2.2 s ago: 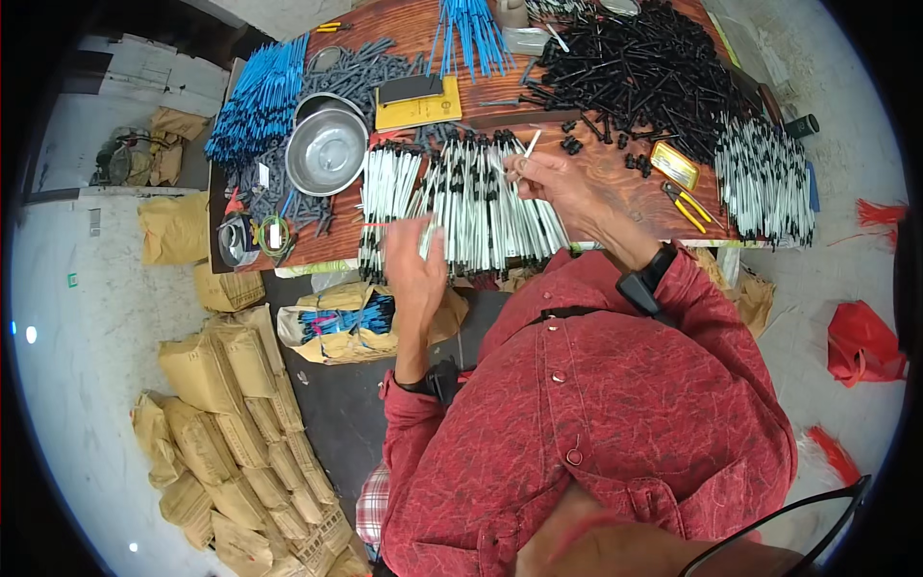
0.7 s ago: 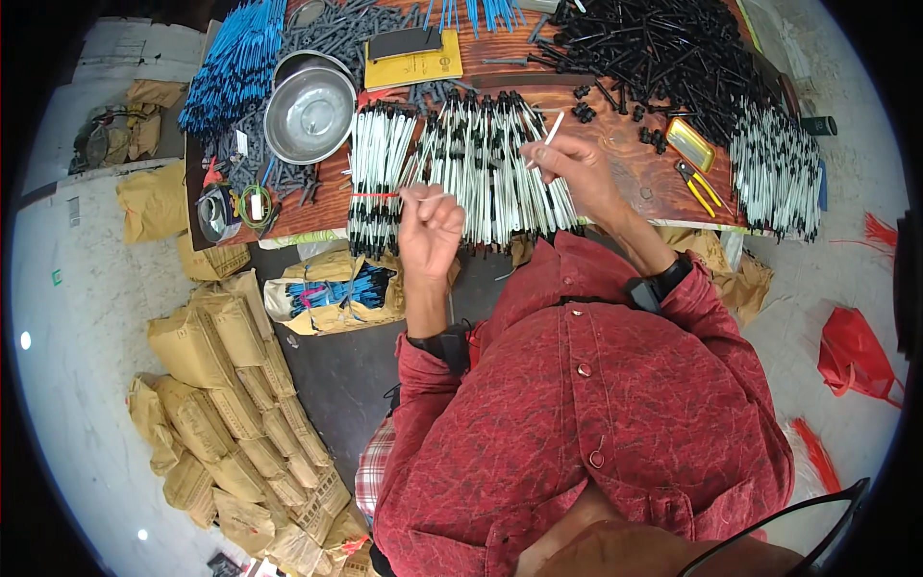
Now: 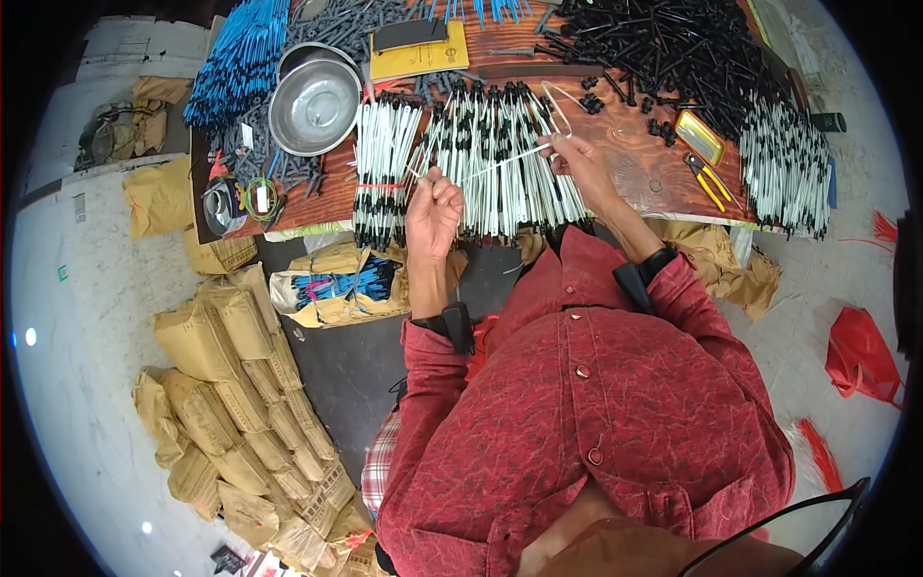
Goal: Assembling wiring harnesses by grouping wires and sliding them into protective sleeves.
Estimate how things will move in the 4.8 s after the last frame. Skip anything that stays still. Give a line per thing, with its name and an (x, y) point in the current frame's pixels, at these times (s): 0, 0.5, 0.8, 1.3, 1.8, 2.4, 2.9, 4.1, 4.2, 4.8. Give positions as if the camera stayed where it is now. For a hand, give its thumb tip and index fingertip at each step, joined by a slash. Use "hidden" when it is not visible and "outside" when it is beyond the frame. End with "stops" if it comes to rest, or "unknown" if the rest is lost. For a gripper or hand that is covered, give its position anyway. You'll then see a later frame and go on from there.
large bundle of white rods with black fittings: (498, 162) (498, 162) (498, 162) (518, 166) (517, 177) (522, 160) (560, 178) (586, 200) stops
white tying strap: (502, 162) (492, 154) (499, 155) (512, 166) (511, 163) (588, 121) (497, 120) (567, 137) (565, 139) (562, 147)
left hand: (423, 177)/(432, 173) (417, 165)/(422, 163) (433, 178)/(435, 178) (440, 185)/(434, 191) (481, 189)/(492, 184) (461, 148)/(477, 139) (518, 135)/(530, 138) (560, 146)/(558, 162) (555, 151)/(551, 163) (554, 152)/(556, 150)
right hand: (555, 139)/(540, 145) (564, 139)/(560, 141) (565, 143)/(554, 144) (575, 143)/(574, 152) (552, 159)/(547, 165) (578, 126)/(570, 129) (598, 155)/(587, 155) (581, 135)/(579, 143) (574, 138)/(578, 144) (574, 137)/(584, 153)

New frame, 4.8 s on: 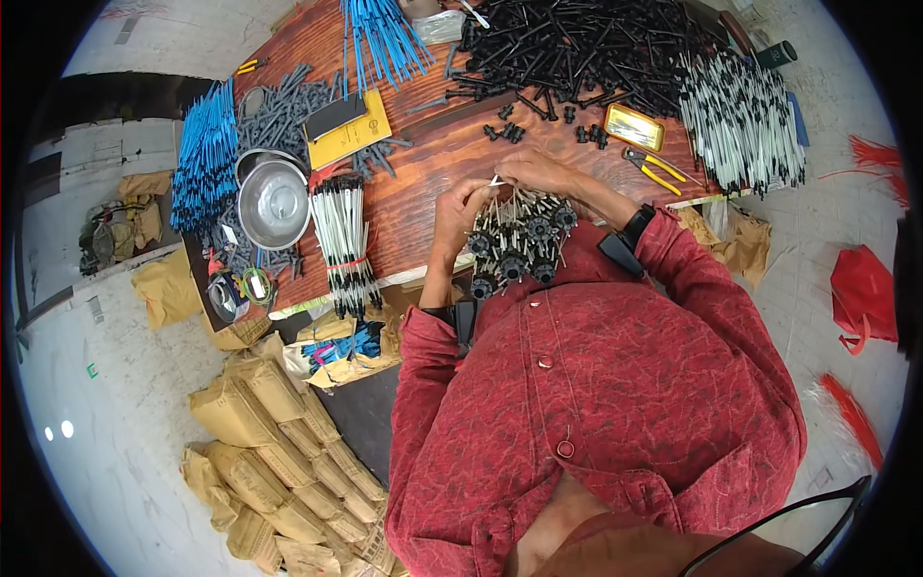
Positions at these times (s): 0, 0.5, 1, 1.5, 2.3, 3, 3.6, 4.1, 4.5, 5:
large bundle of white rods with black fittings: (519, 238) (523, 237) (523, 235) (515, 236) (516, 234) (517, 232) (465, 193) (418, 181) (350, 181) (349, 176)
white tying strap: (496, 185) (496, 187) (503, 184) (487, 182) (501, 184) (486, 206) (472, 227) (422, 196) hidden hidden
left hand: (489, 192)/(493, 189) (487, 188)/(488, 180) (499, 193)/(504, 168) (446, 173)/(462, 181) (450, 174)/(451, 197) (483, 244)/(489, 252) (415, 195)/(423, 207) (396, 130)/(393, 142) (398, 137)/(392, 144) (406, 138)/(400, 141)
right hand: (504, 172)/(519, 184) (499, 171)/(503, 181) (503, 175)/(517, 186) (499, 168)/(497, 180) (526, 130)/(530, 151) (566, 220)/(569, 217) (499, 210)/(513, 210) (436, 198)/(444, 219) (412, 209)/(402, 220) (456, 199)/(429, 206)

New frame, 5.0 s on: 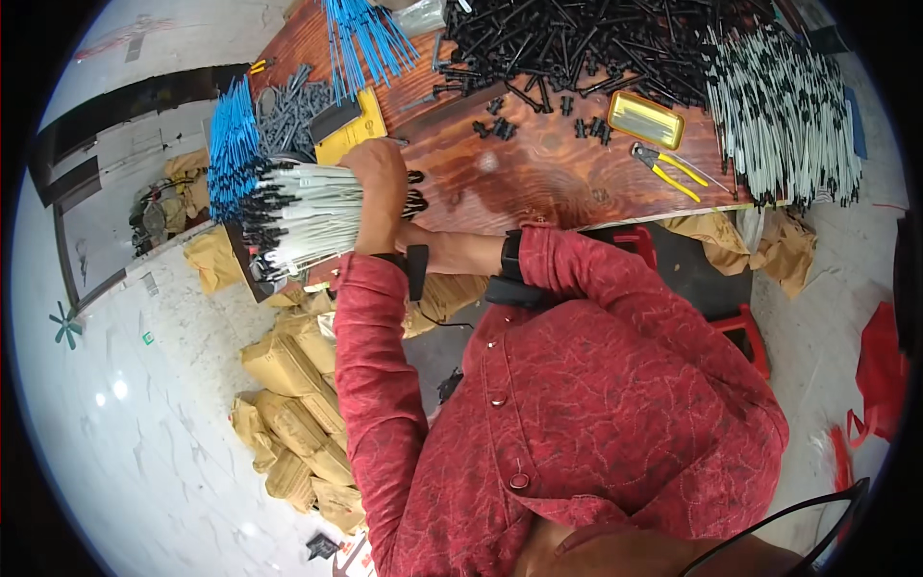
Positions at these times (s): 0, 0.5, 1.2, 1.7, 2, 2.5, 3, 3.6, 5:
large bundle of white rods with black fittings: (332, 211) (356, 220) (494, 213) (521, 219) (514, 216) (505, 214) (500, 211) (504, 233) (498, 210)
white tying strap: hidden hidden hidden hidden (503, 238) (501, 229) (496, 235) (503, 241) (460, 183)
left hand: (392, 153)/(388, 155) (415, 167)/(415, 172) (468, 183)/(471, 183) (503, 193)/(505, 194) (493, 193)/(494, 191) (469, 179)/(475, 183) (460, 196)/(468, 188) (456, 204)/(464, 203) (452, 181)/(452, 199)
right hand: (422, 232)/(402, 237) (422, 270)/(402, 254) (474, 262)/(488, 257) (486, 247)/(497, 244) (471, 209)/(479, 212) (463, 185)/(472, 194) (450, 197)/(462, 200) (458, 193)/(473, 200) (460, 169)/(471, 168)

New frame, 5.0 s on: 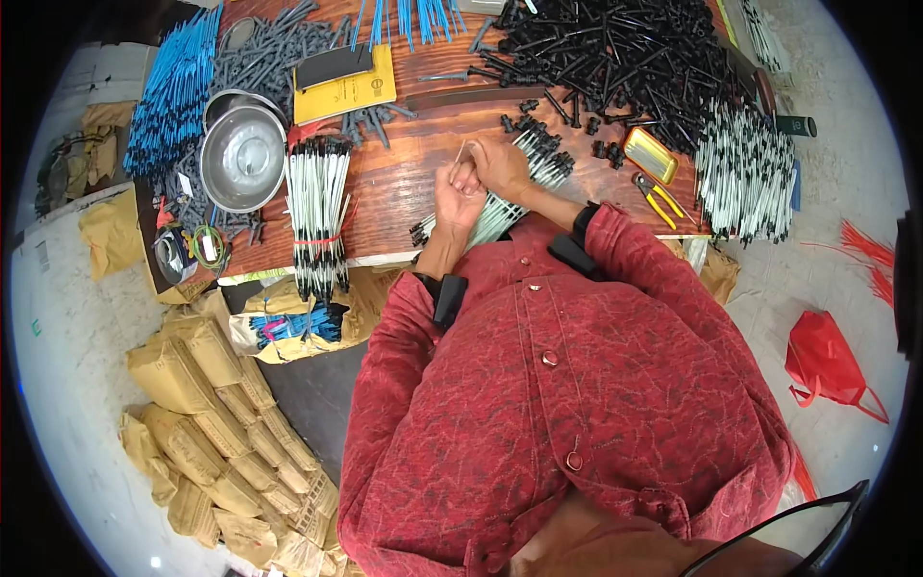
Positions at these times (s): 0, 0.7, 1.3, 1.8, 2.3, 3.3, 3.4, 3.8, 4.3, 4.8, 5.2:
large bundle of white rods with black fittings: (498, 195) (492, 192) (511, 201) (520, 208) (532, 213) (527, 215) (526, 216) stops
white tying strap: (461, 159) (487, 201) (509, 183) (519, 192) (530, 203) (529, 207) (527, 210) (513, 185) (524, 203) (533, 209) (530, 209)
left hand: (451, 154)/(447, 174) (446, 154)/(448, 172) (492, 173)/(492, 190) (508, 173)/(508, 192) (519, 175)/(520, 195) (520, 183)/(525, 187) (518, 183)/(524, 187) (520, 182)/(523, 187) (518, 182)/(524, 184) (518, 181)/(525, 186) (522, 189)/(526, 192)
right hand: (471, 143)/(474, 146) (446, 125)/(454, 141) (464, 124)/(465, 141) (451, 144)/(464, 155) (530, 175)/(536, 181) (524, 189)/(537, 192) (517, 198)/(533, 192) (523, 190)/(526, 172) (528, 195)/(540, 190) (526, 195)/(540, 201) (544, 222)/(547, 216)

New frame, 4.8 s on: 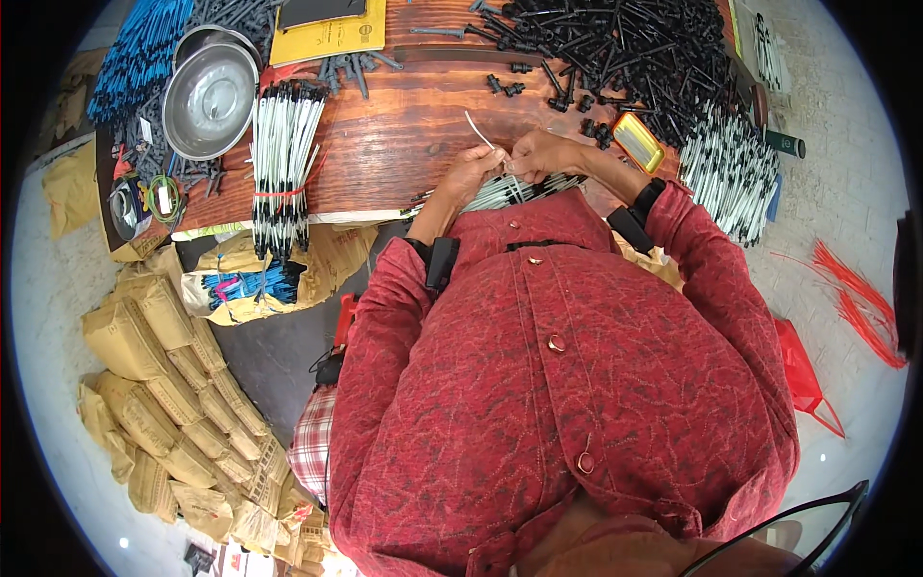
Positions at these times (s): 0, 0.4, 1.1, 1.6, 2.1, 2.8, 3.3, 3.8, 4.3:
large bundle of white rods with black fittings: (505, 189) (498, 190) (498, 184) (499, 176) (474, 152) (466, 143) (485, 170) stops
white tying strap: (513, 180) (509, 180) (490, 146) (471, 128) (454, 100) (447, 126) (478, 190) (483, 194) (473, 162)
left hand: (500, 151)/(507, 156) (503, 159)/(506, 162) (488, 135)/(497, 144) (467, 128)/(479, 132) (450, 104)/(459, 110) (428, 88)/(433, 105) (480, 142)/(472, 162) (485, 143)/(476, 157) (462, 127)/(460, 139)
right hand: (508, 166)/(521, 173) (524, 196)/(528, 190) (494, 156)/(489, 151) (474, 144)/(483, 138) (467, 121)/(476, 120) (444, 147)/(457, 148) (478, 212)/(487, 212) (482, 211)/(491, 211) (475, 168)/(489, 159)

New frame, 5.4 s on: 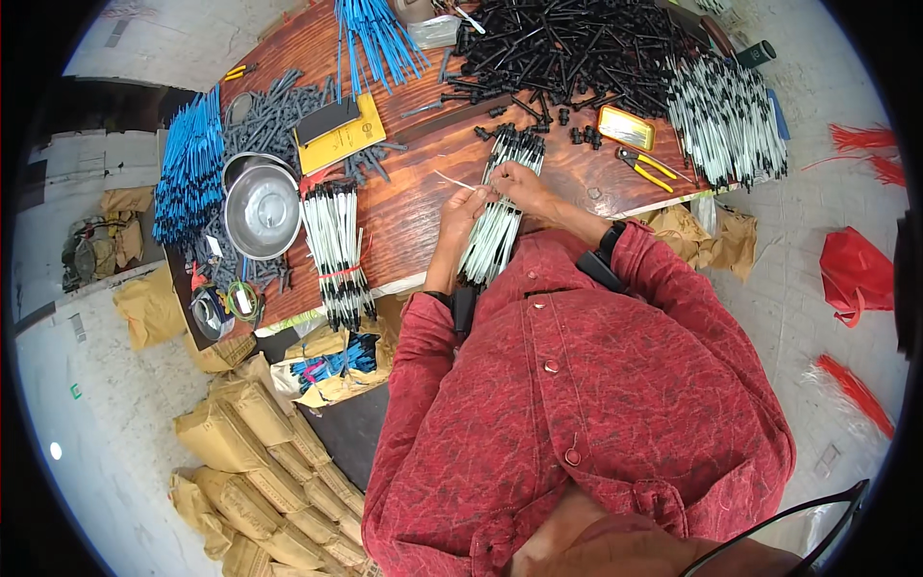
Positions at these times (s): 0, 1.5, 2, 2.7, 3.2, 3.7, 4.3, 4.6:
left hand: (483, 190)/(490, 191) (488, 188)/(486, 186) (484, 191)/(486, 191) (482, 192)/(484, 193) (483, 200)/(484, 197) (478, 198)/(477, 195) stops
right hand: (494, 176)/(492, 180) (477, 164)/(474, 154) (475, 169)/(473, 164) (489, 176)/(488, 173) (492, 189)/(488, 186) (493, 200)/(496, 195) (486, 196)/(490, 190) (483, 191)/(486, 188)

